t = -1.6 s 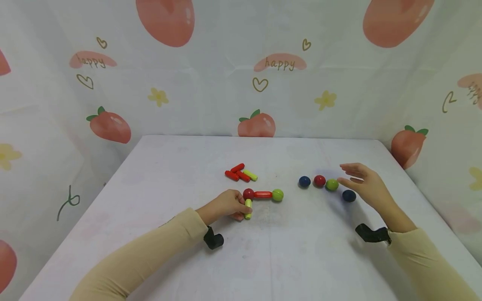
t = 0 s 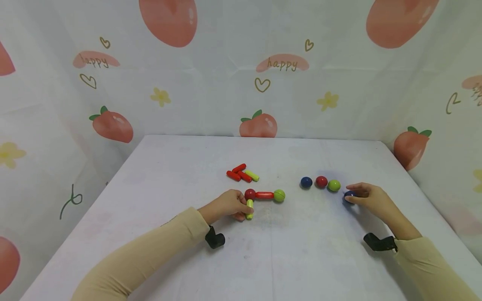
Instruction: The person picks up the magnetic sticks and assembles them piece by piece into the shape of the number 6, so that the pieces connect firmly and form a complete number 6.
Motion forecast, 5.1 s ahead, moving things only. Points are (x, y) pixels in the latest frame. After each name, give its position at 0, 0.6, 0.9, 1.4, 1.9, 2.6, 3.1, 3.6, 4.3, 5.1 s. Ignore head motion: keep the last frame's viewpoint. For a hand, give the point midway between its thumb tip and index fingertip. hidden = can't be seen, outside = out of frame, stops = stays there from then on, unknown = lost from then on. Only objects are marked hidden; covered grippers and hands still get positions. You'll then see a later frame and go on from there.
dark blue magnetic ball: (350, 197) (350, 196) (344, 194) (327, 194) (309, 199) (286, 212) (268, 218) (255, 221) (252, 222) (251, 222)
right hand: (346, 194) (345, 194) (338, 191) (321, 192) (303, 198) (279, 214) (262, 219) (252, 222) stops

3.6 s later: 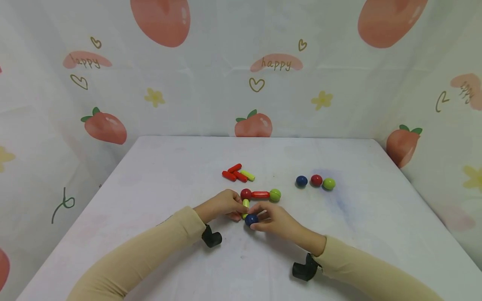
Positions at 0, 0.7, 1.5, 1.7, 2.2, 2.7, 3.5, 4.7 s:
left hand: (243, 211) (244, 212) (244, 211) (245, 211) (244, 210) (244, 209) (244, 208) (226, 176)

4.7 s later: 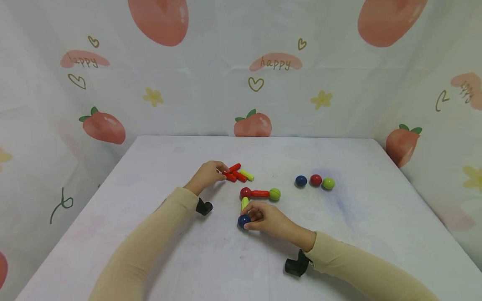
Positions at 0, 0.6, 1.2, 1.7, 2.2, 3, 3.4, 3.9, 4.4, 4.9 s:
red magnetic stick: (229, 176) (231, 181) (226, 194) (223, 209) (227, 238) (241, 243) (243, 242) stops
left hand: (225, 176) (228, 185) (225, 197) (223, 212) (225, 240) (239, 244) (241, 243) stops
right hand: (242, 224) (242, 223) (241, 223) (241, 223) (242, 223) (242, 222) (242, 223) (242, 222) (242, 223) (255, 208)

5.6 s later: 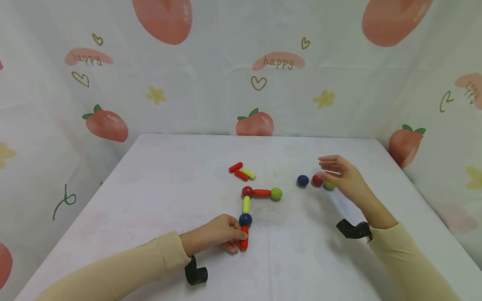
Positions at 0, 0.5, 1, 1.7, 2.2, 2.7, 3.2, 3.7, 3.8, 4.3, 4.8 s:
green magnetic ball: (329, 185) (329, 185) (330, 183) (331, 184) (331, 182) (322, 183) (305, 189) (285, 203) (281, 207) (266, 226) (255, 243)
right hand: (317, 167) (327, 171) (325, 180) (328, 183) (327, 181) (317, 182) (300, 189) (280, 204) (276, 208) (260, 229) (251, 246)

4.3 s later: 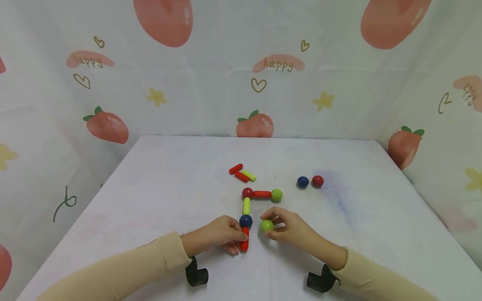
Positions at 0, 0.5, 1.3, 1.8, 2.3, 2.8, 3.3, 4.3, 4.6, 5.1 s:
green magnetic ball: (267, 227) (256, 244) (249, 258) (245, 258) stops
left hand: (243, 241) (243, 240) (243, 241) (243, 241) (243, 241) (243, 241) (242, 234) (247, 217) stops
right hand: (261, 230) (251, 247) (246, 261) stops

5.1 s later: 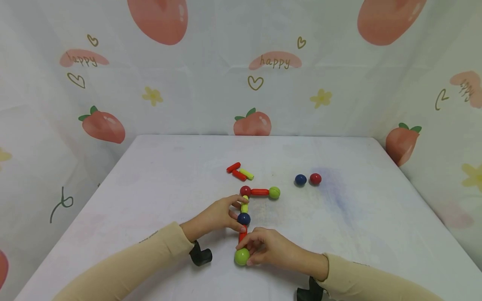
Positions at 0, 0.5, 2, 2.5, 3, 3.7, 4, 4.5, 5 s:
yellow-green magnetic stick: (246, 173) (246, 173) (246, 173) (246, 173) (246, 174) (247, 174) (252, 172) (262, 169) (265, 183)
right hand: (241, 259) (240, 260) (250, 169) (246, 171) (245, 175) (247, 176) (252, 173) (262, 171) (266, 185)

